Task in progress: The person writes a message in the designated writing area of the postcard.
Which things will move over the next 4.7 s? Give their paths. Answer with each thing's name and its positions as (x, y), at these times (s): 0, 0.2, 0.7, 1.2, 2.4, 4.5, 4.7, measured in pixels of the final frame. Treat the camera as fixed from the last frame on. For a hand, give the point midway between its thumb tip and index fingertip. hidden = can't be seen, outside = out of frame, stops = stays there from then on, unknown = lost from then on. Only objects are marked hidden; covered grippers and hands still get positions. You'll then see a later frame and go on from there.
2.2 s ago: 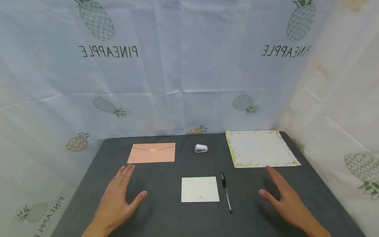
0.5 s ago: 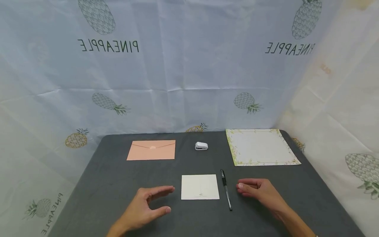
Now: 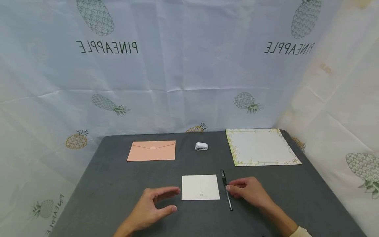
black and clear gel pen: (227, 192) (227, 192) (227, 192) (221, 190) (210, 202) hidden (247, 205)
pen cap with black clip: (223, 175) (223, 175) (221, 176) (208, 180) (188, 203) hidden (161, 203)
left hand: (176, 201) (178, 201) (184, 206) (188, 205) (193, 208) unknown
right hand: (229, 189) (226, 190) (227, 190) (221, 193) (210, 206) unknown

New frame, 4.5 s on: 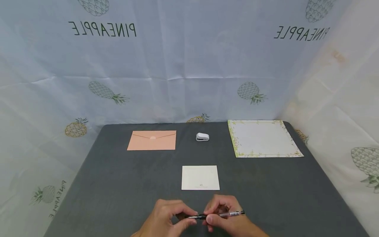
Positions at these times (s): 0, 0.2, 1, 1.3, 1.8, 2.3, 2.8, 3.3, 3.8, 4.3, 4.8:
black and clear gel pen: hidden (248, 199) (256, 185) (257, 184) (254, 182) (252, 181) (242, 171) (224, 163) (207, 163) (203, 166) (203, 168)
pen cap with black clip: hidden (161, 195) (154, 177) (155, 179) (153, 178) (149, 179) stops

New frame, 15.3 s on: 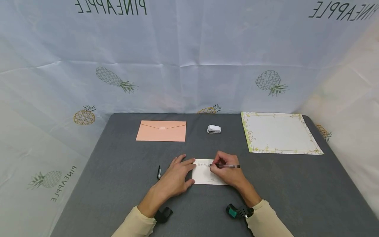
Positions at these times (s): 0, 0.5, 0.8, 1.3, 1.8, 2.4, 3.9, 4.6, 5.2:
black and clear gel pen: (224, 166) (223, 167) (223, 166) (215, 168) stops
right hand: (214, 167) (214, 169) (212, 168) (204, 169) (204, 171) (205, 172) stops

